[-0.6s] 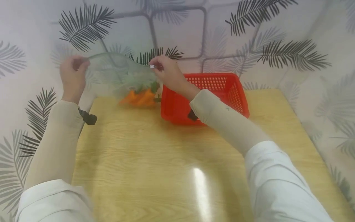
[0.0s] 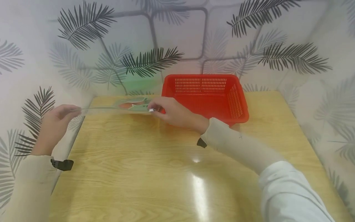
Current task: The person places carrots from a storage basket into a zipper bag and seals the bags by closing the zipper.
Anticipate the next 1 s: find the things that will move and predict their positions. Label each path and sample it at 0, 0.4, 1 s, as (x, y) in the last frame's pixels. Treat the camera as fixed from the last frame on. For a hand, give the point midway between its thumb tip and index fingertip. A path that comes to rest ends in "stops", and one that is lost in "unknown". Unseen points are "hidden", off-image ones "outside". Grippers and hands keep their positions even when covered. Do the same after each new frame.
clear zipper bag with carrots: (126, 107) (130, 119) (134, 131)
left hand: (89, 110) (97, 134) (107, 155)
right hand: (152, 112) (158, 135) (162, 157)

